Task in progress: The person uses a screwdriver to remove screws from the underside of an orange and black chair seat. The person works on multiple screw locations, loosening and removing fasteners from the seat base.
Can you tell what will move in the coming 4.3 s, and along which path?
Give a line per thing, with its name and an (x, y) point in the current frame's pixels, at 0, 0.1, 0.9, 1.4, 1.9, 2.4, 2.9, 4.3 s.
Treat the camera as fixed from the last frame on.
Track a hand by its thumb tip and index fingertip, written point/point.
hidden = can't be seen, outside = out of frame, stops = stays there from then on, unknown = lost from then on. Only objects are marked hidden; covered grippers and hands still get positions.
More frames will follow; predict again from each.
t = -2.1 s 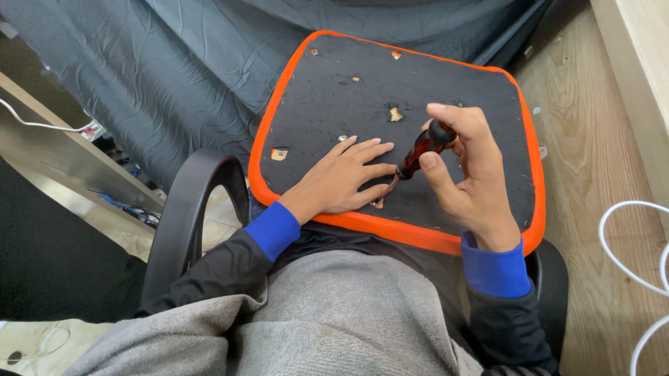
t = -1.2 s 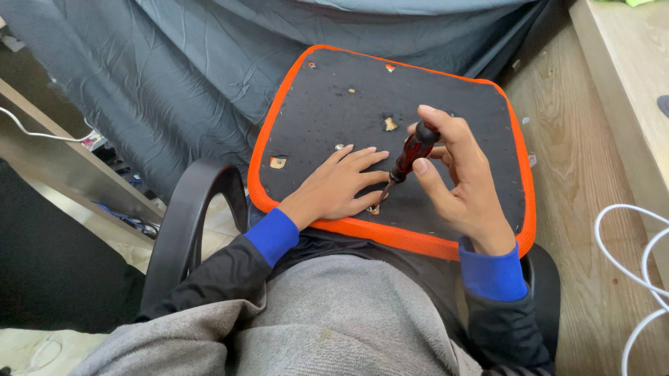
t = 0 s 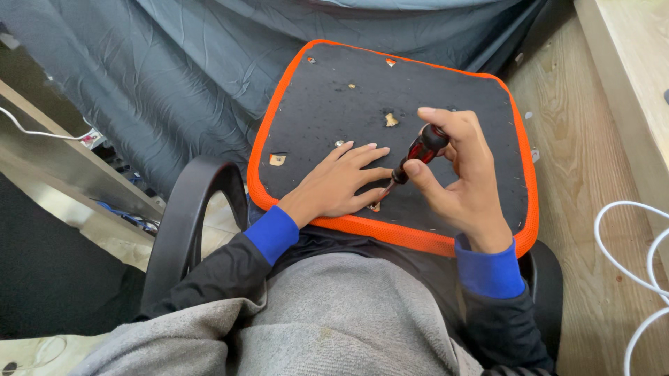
right hand: (406, 161)/(424, 113) (415, 163)/(428, 105) (411, 165)/(421, 115) (416, 164)/(429, 113) (418, 163)/(431, 116) (426, 164)/(430, 113) (404, 162)/(422, 112) (407, 162)/(427, 112)

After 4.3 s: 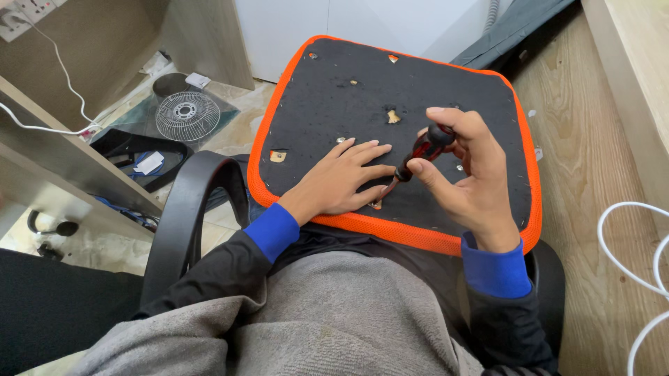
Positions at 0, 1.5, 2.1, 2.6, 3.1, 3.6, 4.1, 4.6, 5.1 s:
right hand: (409, 159)/(430, 108) (422, 160)/(436, 121) (430, 165)/(438, 115) (430, 160)/(435, 111) (429, 155)/(435, 105) (408, 164)/(423, 111) (405, 165)/(421, 115) (407, 157)/(424, 108) (408, 156)/(423, 107)

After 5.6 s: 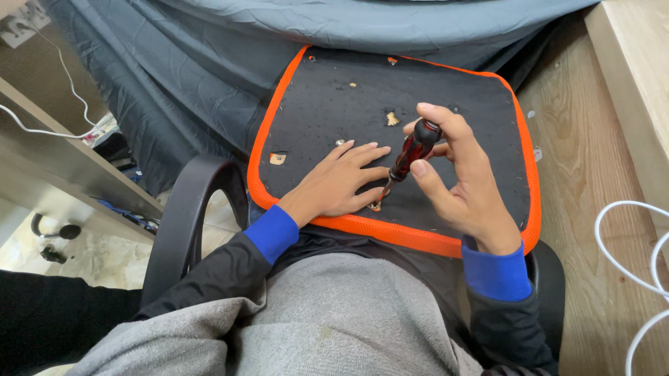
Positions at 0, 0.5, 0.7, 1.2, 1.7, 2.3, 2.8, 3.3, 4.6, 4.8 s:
left hand: (382, 194)/(388, 176) (383, 193)/(392, 172) (382, 194)/(389, 175) (382, 195)/(390, 174) (383, 194)/(392, 173) (382, 193)/(391, 173) (381, 191)/(389, 172) (368, 205)/(371, 196) (374, 208)/(366, 199) (375, 207)/(366, 200)
right hand: (412, 162)/(423, 108) (413, 159)/(437, 98) (406, 160)/(427, 106) (411, 160)/(428, 108) (405, 161)/(425, 115) (422, 156)/(432, 104) (422, 154)/(434, 102) (418, 160)/(433, 107) (408, 159)/(427, 104) (407, 157)/(423, 105)

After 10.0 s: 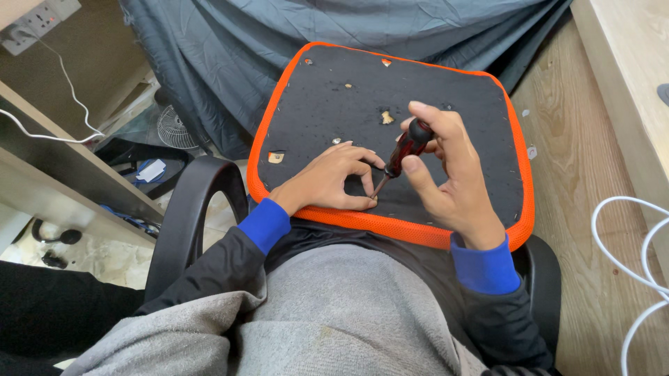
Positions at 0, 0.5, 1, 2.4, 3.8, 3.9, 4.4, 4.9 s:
red and black screwdriver: (400, 157) (399, 157) (399, 158) (437, 132) (404, 140) (405, 140) (445, 129) (512, 131)
left hand: (372, 207)/(363, 200) (371, 207)/(362, 199) (372, 205)/(362, 198) (369, 206)/(366, 200) (371, 206)/(364, 197) (371, 206)/(364, 197) (376, 194)/(371, 147) (377, 188)/(373, 148)
right hand: (406, 158)/(416, 109) (402, 160)/(412, 108) (407, 165)/(412, 115) (459, 124)/(498, 106) (424, 137)/(443, 123) (427, 136)/(446, 123) (465, 133)/(486, 126) (532, 129)/(590, 98)

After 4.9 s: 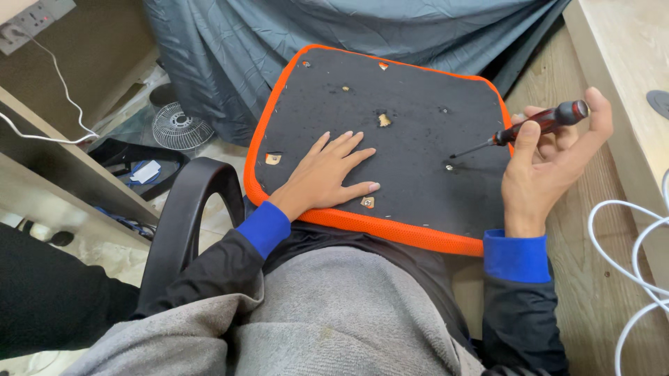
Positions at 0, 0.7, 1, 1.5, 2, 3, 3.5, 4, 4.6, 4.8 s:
red and black screwdriver: (508, 136) (497, 139) (496, 137) (492, 138) (492, 138) (491, 136) stops
right hand: (528, 134)/(585, 104) (509, 123)/(552, 96) (504, 125)/(545, 97) (503, 125)/(541, 98) (499, 124)/(541, 98) (511, 126)/(542, 93) (510, 128)/(538, 98) (507, 121)/(530, 94) (499, 125)/(527, 100) (508, 123)/(537, 93)

